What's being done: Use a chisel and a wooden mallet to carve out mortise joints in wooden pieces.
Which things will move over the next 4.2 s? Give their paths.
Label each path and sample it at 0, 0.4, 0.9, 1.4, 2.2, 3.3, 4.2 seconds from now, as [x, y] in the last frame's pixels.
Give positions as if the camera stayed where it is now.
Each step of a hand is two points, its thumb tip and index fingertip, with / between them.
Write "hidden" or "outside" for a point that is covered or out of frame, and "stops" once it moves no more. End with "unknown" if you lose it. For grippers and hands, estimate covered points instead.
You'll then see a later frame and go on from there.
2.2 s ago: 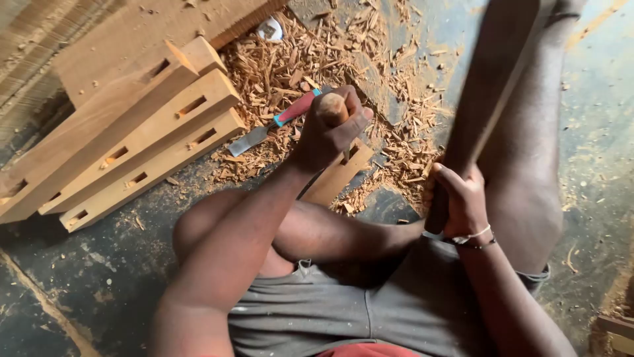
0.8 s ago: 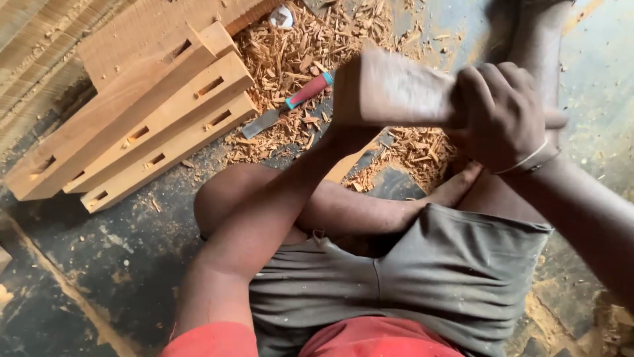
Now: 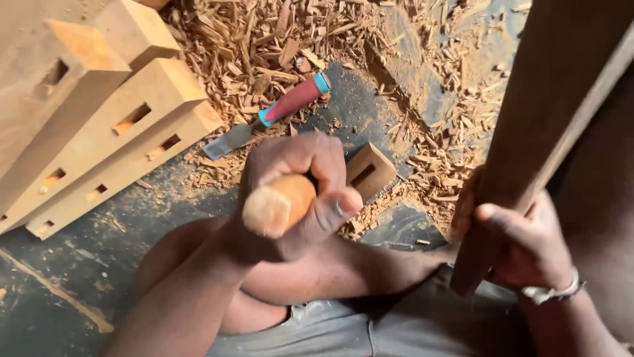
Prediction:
wooden mallet: [540, 124] [529, 158] outside outside [505, 149] [496, 160] [490, 159]
wooden-handled chisel: [289, 200] [329, 219] [351, 209] [361, 186] [286, 154] [347, 270] [456, 114]
left hand: [359, 200]/[315, 206] [394, 227]/[346, 230] [403, 228]/[379, 215] [405, 201]/[376, 202] [348, 153]/[302, 163] [384, 272]/[353, 267] [506, 142]/[498, 111]
right hand: [485, 210]/[473, 187] [495, 229]/[491, 220] [620, 280]/outside [505, 293]/[567, 312] [475, 194]/[466, 196] [462, 190]/[464, 187] [450, 181]/[447, 172]

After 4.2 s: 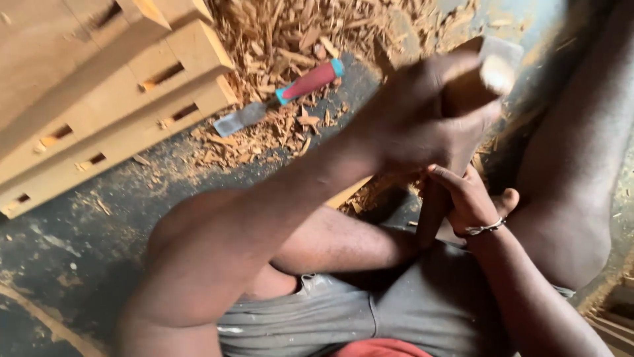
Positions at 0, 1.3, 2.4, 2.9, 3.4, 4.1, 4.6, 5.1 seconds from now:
wooden mallet: [462, 154] [453, 165] [461, 137] [465, 130] [462, 131] outside outside outside
wooden-handled chisel: [461, 94] [457, 104] [353, 185] [354, 188] [381, 202] [426, 149] [432, 128] [420, 152]
left hand: [496, 110]/[488, 93] [489, 113]/[493, 87] [398, 205]/[367, 195] [391, 204]/[364, 200] [412, 210]/[387, 209] [449, 182]/[453, 160] [441, 153]/[453, 126] [439, 181]/[425, 172]
right hand: [432, 172]/[428, 166] [438, 168]/[431, 166] [435, 173]/[431, 176] [438, 171]/[435, 173] [434, 168]/[443, 165] outside [582, 241]/[611, 221] [568, 171]/[608, 180]

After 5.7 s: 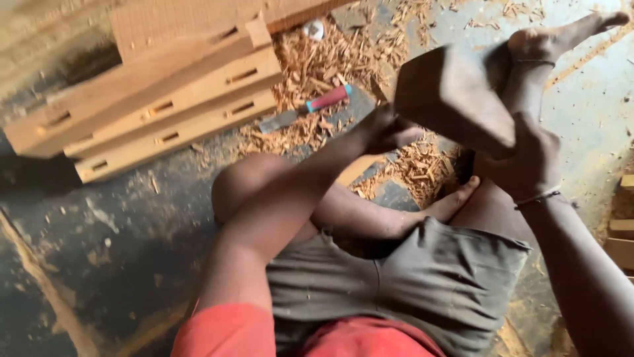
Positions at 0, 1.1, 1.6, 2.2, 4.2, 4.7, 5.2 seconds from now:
wooden mallet: [466, 107] [447, 146] [451, 140] [447, 132] hidden hidden [580, 134]
wooden-handled chisel: hidden [423, 77] [432, 63] [381, 54] [386, 86] [384, 92] [398, 77]
left hand: [417, 136]/[412, 129] [438, 122]/[424, 122] [449, 95]/[443, 97] [432, 58]/[417, 62] [448, 89]/[443, 88] [448, 105]/[436, 103] [457, 83]/[445, 77]
right hand: [489, 140]/[509, 133] [427, 166]/[425, 173] [428, 167]/[427, 172] [430, 157]/[428, 163] unknown

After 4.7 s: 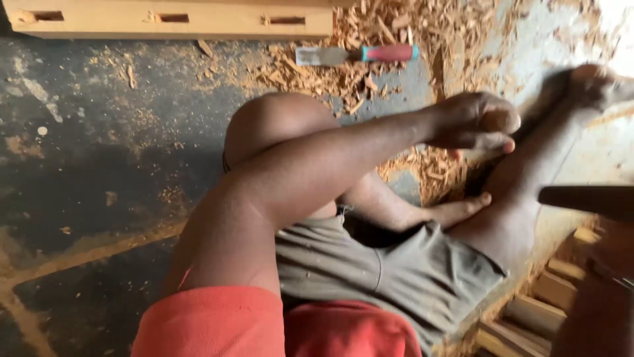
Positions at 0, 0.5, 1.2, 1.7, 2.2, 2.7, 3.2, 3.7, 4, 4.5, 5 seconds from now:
wooden mallet: hidden [584, 216] [452, 170] [450, 166] [465, 150] [464, 166] [460, 164] [457, 162] [452, 152] [448, 144] [448, 136]
wooden-handled chisel: [493, 121] [507, 108] [557, 52] [564, 9] [440, 85] [410, 77] stops
red and teal handled chisel: [361, 55] [361, 55] [361, 55] [361, 55] [361, 55] [368, 67] [511, 102] [550, 103] [534, 101] [516, 99] [501, 78]
left hand: [510, 147]/[496, 136] [524, 123]/[510, 107] [536, 112]/[516, 96] [522, 84]/[508, 58] [409, 93]/[417, 63] [377, 64]/[385, 43] [491, 104]/[486, 101] [514, 115]/[513, 104] [499, 109]/[504, 99] [484, 102]/[488, 97] [482, 76]/[475, 76]

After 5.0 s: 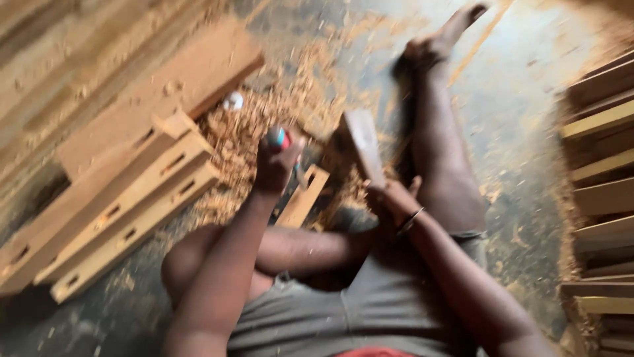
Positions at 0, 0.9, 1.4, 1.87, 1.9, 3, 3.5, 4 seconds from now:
wooden mallet: [367, 164] [374, 167] [377, 167] [377, 167] [377, 167] [376, 168] [399, 123] [348, 121]
red and teal handled chisel: [285, 147] [306, 143] [306, 145] [303, 145] [303, 146] [305, 151] [302, 150] [306, 156]
left hand: [301, 141]/[296, 145] [333, 138]/[318, 147] [331, 139]/[317, 149] [329, 139]/[315, 148] [329, 139]/[315, 148] [327, 142]/[316, 153] [327, 143]/[318, 151] [333, 142]/[325, 150]
right hand: [388, 177]/[372, 187] [374, 191]/[375, 196] [373, 196]/[376, 195] [373, 194]/[378, 195] [373, 194]/[378, 195] [373, 194]/[377, 195] [387, 184]/[394, 167] [391, 140]/[393, 119]

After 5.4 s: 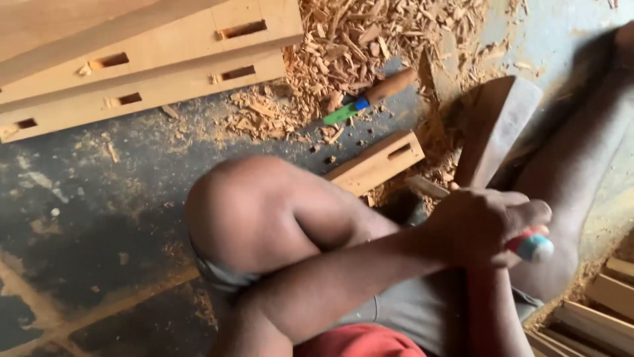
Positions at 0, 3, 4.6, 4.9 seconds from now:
wooden mallet: [485, 154] hidden [612, 162] [627, 216]
red and teal handled chisel: [490, 226] [489, 130] [457, 150] [474, 116]
left hand: [521, 235]/[537, 201] [541, 138]/[522, 119] [518, 138]/[503, 118] [511, 148]/[497, 125]

